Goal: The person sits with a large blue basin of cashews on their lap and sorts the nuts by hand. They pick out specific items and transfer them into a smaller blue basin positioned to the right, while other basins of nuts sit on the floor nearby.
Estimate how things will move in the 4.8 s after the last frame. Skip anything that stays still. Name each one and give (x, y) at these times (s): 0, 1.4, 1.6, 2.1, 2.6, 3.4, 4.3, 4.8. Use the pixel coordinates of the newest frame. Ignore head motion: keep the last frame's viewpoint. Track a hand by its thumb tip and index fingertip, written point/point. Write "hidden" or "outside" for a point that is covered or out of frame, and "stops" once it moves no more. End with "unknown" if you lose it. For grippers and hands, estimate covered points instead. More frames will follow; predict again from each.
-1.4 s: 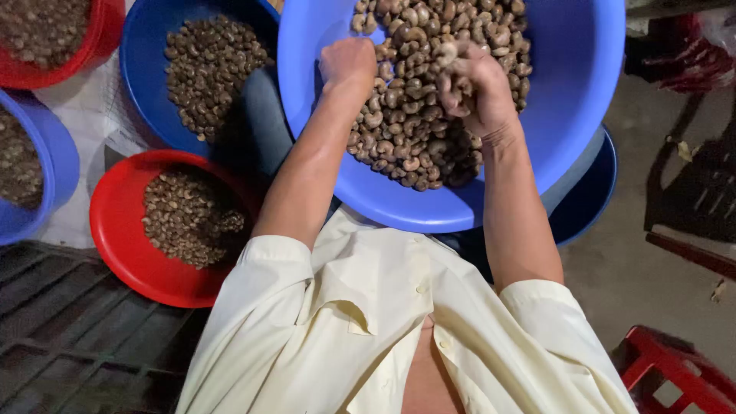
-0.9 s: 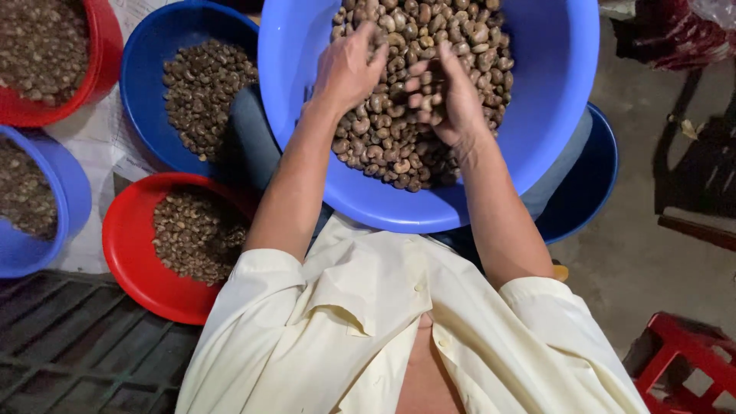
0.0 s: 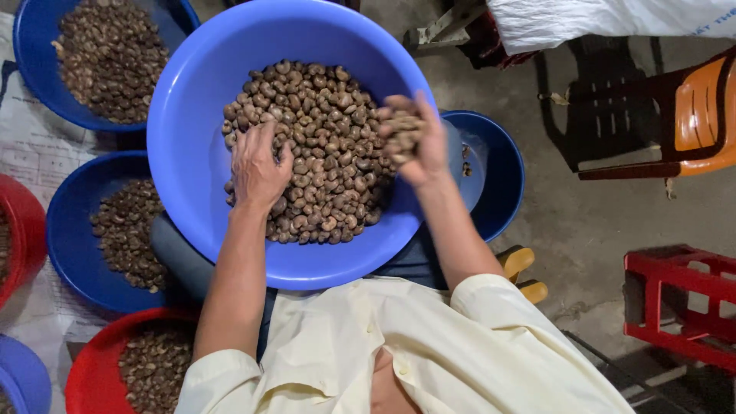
handful of cashews: (401, 133) (472, 161) (470, 161) (463, 161) (463, 161) (463, 161) (463, 161) hidden
left hand: (284, 145)/(275, 123) (332, 199)/(326, 179) (303, 162)/(302, 156) (297, 168)/(291, 167) (291, 161)/(287, 162) (296, 165)/(286, 169) (288, 164)/(283, 161) (286, 167)/(285, 170)
right hand: (419, 92)/(390, 101) (476, 151)/(484, 149) (469, 126)/(481, 115) (296, 145)/(291, 115) (310, 165)/(309, 140) (325, 172)/(327, 151) (334, 175)/(308, 154) (333, 175)/(333, 170)

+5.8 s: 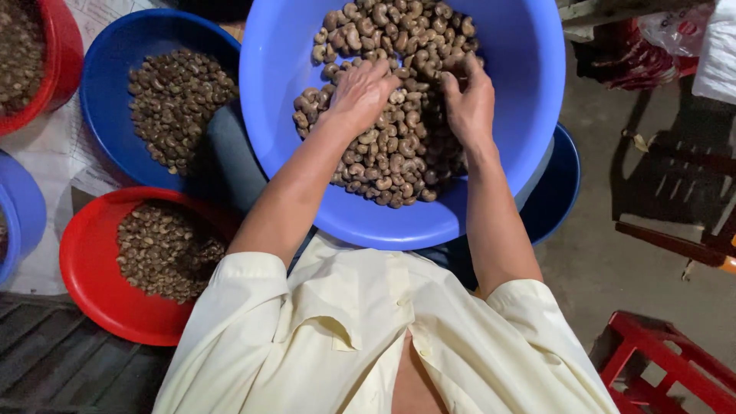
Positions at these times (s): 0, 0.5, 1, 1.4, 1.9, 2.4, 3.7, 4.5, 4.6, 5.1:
left hand: (379, 100)/(389, 93) (342, 27)/(351, 32) (352, 78)/(360, 70) (351, 37)/(351, 43) (374, 66)/(366, 59) (376, 85)/(367, 78) (390, 54)/(382, 57) (398, 72)/(386, 89) (401, 95)/(391, 90) (392, 103)/(379, 98)
right hand: (448, 75)/(445, 68) (410, 109)/(399, 99) (491, 61)/(468, 55) (421, 78)/(429, 67) (424, 72)/(426, 82) (426, 54)/(420, 69) (395, 80)/(409, 61) (404, 106)/(418, 102) (407, 104)/(418, 99) (455, 84)/(442, 98)

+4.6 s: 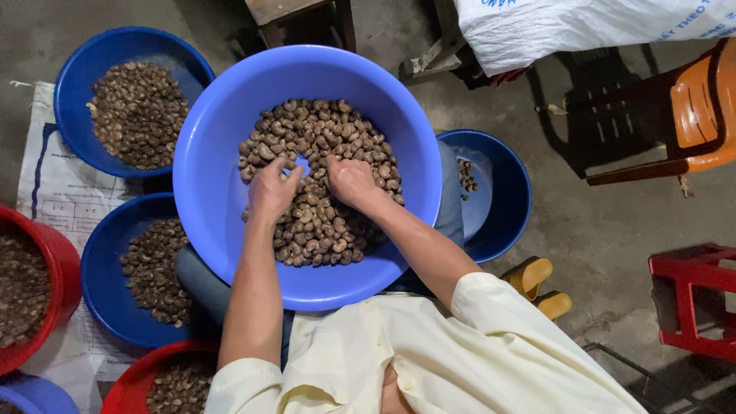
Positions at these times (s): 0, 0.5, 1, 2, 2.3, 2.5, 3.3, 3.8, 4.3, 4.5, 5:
handful of cashews: hidden (344, 170) (334, 179) (321, 195) (319, 195) (320, 197) (375, 160) (480, 195) hidden hidden hidden
left hand: (307, 175)/(301, 175) (308, 183)/(300, 184) (307, 182)/(297, 184) (273, 150)/(275, 155) (274, 148)/(275, 155) (276, 146)/(275, 151) (278, 156)/(281, 151) (313, 172)/(310, 169) (334, 193)/(329, 178) (329, 187)/(325, 178) (308, 183)/(305, 177)
right hand: (326, 178)/(334, 170) (330, 150)/(330, 163) (322, 180)/(323, 166) (314, 195)/(319, 185) (307, 193)/(317, 187) (303, 174)/(306, 181) (382, 133)/(362, 139) (486, 176)/(479, 178) (471, 191)/(479, 180) (461, 140)/(467, 126) (336, 167)/(329, 162)

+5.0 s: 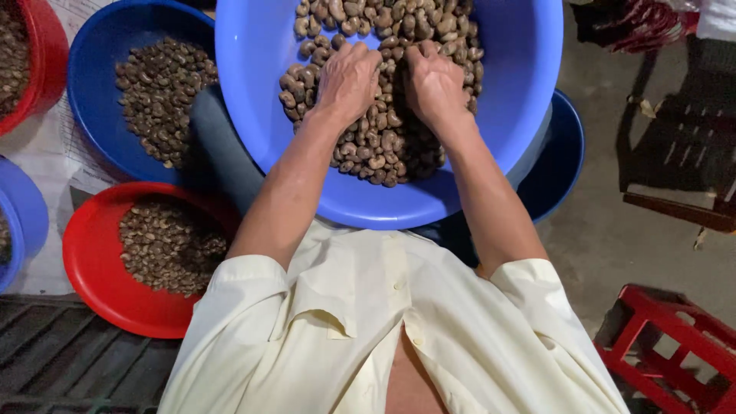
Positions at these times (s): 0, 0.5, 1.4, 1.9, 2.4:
left hand: (372, 76)/(374, 66) (369, 70)/(380, 64) (374, 75)/(379, 64) (383, 78)/(374, 67) (397, 49)/(398, 35)
right hand: (417, 70)/(412, 60) (470, 41)/(450, 39) (419, 73)/(438, 70) (458, 44)/(437, 58) (445, 47)/(428, 59)

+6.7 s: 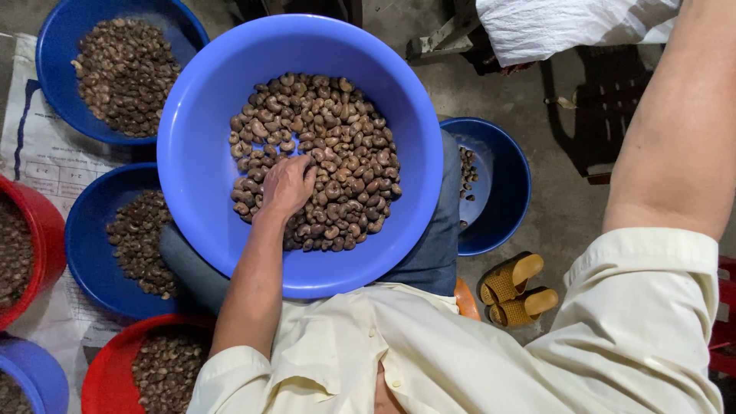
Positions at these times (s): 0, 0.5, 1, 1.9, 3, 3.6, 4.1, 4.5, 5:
left hand: (313, 169)/(310, 164) (321, 180)/(315, 168) (320, 173)/(314, 162) (303, 164)/(298, 154) (242, 149)/(235, 133) (266, 145)/(252, 143) (267, 154)/(255, 144) (262, 147)/(254, 142) (267, 162)/(257, 156)

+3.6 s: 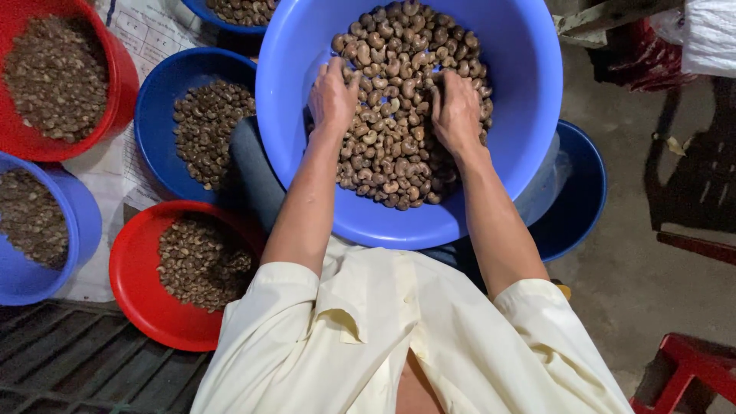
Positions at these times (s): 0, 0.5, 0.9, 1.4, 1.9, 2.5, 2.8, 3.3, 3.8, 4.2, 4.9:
left hand: (359, 76)/(346, 68) (356, 85)/(350, 70) (357, 75)/(350, 67) (354, 94)/(347, 83) (339, 87)/(332, 66) (339, 53)/(347, 67) (357, 83)/(354, 76) (346, 93)/(356, 85) (356, 65)/(358, 66) (365, 62)/(368, 73) (358, 103)/(366, 103)
right hand: (436, 88)/(440, 87) (484, 78)/(465, 70) (419, 89)/(422, 95) (376, 110)/(378, 96) (376, 104)/(375, 96) (359, 104)/(360, 96) (423, 82)/(416, 86) (385, 93)/(383, 102) (376, 98)/(381, 100) (442, 64)/(443, 79) (409, 87)/(409, 101)

